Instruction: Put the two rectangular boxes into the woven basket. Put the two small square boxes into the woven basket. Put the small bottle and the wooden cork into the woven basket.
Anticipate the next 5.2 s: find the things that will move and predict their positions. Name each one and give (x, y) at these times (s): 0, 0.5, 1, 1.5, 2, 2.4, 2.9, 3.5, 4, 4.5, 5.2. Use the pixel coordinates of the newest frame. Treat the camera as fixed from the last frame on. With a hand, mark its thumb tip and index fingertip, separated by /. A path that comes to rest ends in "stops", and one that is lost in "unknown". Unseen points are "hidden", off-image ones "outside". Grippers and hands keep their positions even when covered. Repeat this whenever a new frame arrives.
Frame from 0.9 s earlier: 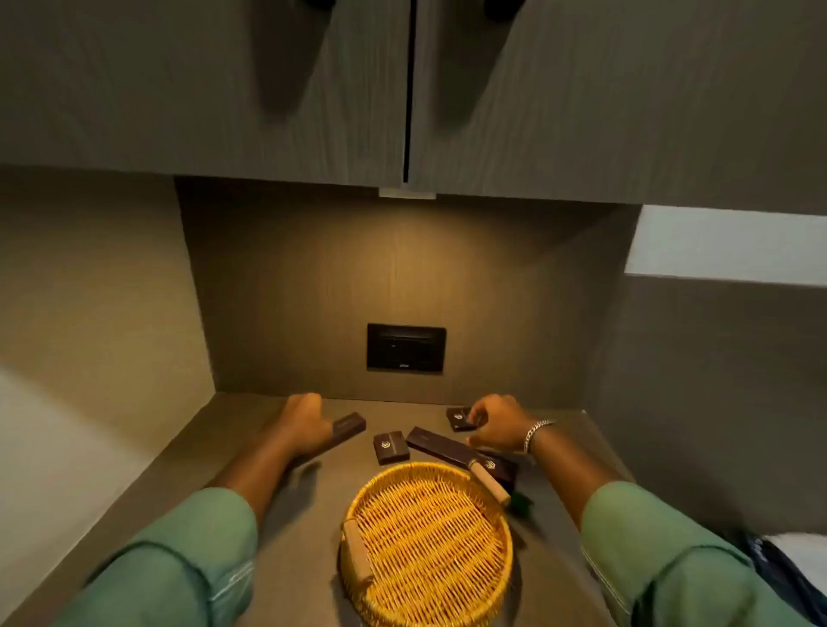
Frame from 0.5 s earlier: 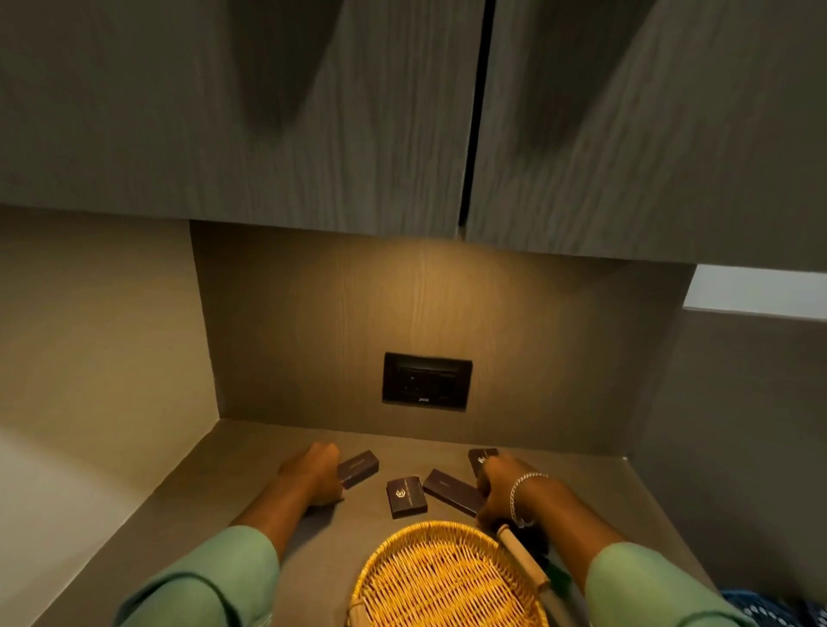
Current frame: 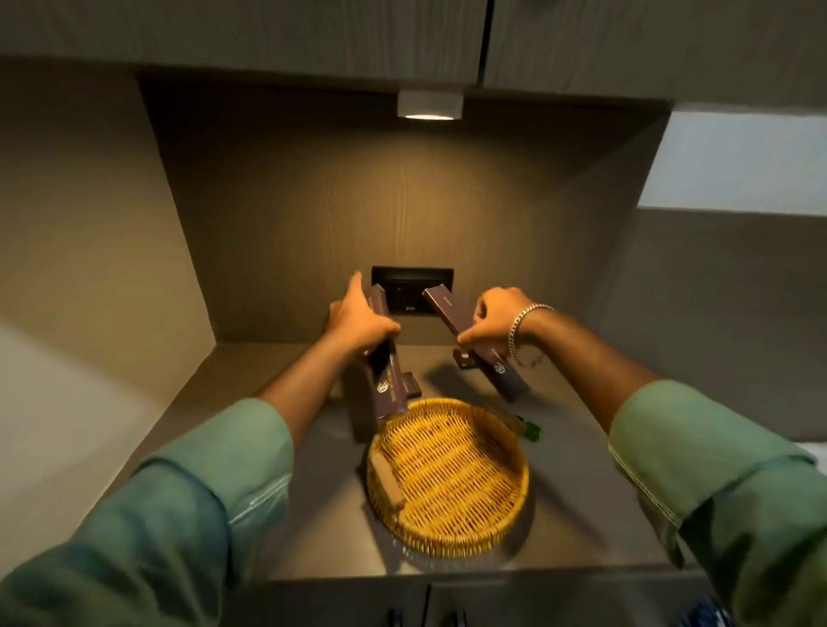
long brown rectangular box: (384, 356) (400, 451) (398, 452) (404, 463) (404, 459) (400, 444) stops
long brown rectangular box: (476, 344) (467, 440) (469, 431) (466, 430) (469, 433) (472, 442) stops
small square brown box: (410, 385) (410, 385) (410, 385) (410, 385) (410, 385) (412, 390) (429, 350) (468, 498) (469, 503) (462, 501) (462, 501)
small square brown box: (465, 358) (465, 358) (465, 358) (465, 358) (465, 358) (470, 357) (470, 348) (493, 354) (495, 386) (440, 430) (440, 456)
left hand: (399, 331)/(364, 280) (414, 408)/(389, 369) (410, 417)/(381, 374) (415, 421)/(369, 370) (409, 381)/(367, 351) (420, 384)/(406, 360) (437, 367)/(423, 329) (464, 512)/(482, 481) (478, 517)/(469, 466) (433, 468)/(426, 447) (393, 451)/(390, 431)
right hand: (456, 352)/(475, 332) (448, 444)/(459, 396) (457, 427)/(466, 406) (455, 423)/(474, 418) (457, 425)/(475, 421) (484, 364)/(477, 351) (466, 361)/(466, 338) (490, 378)/(491, 330) (491, 413)/(487, 363) (433, 452)/(429, 401) (432, 401)/(449, 382)

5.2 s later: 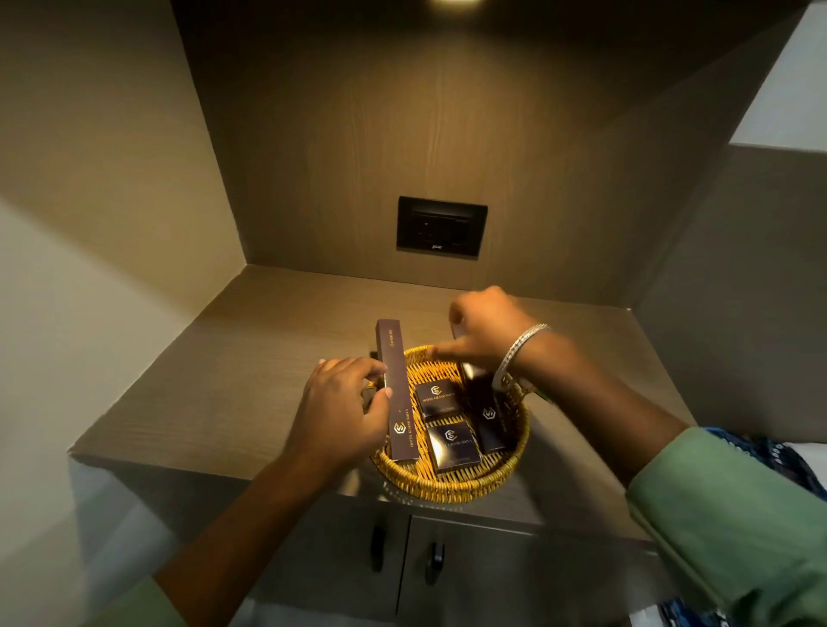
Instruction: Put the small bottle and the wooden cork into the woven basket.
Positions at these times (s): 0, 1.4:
left hand: (386, 386)/(386, 365) (397, 437)/(384, 408)
right hand: (435, 342)/(458, 325) (415, 365)/(421, 343)

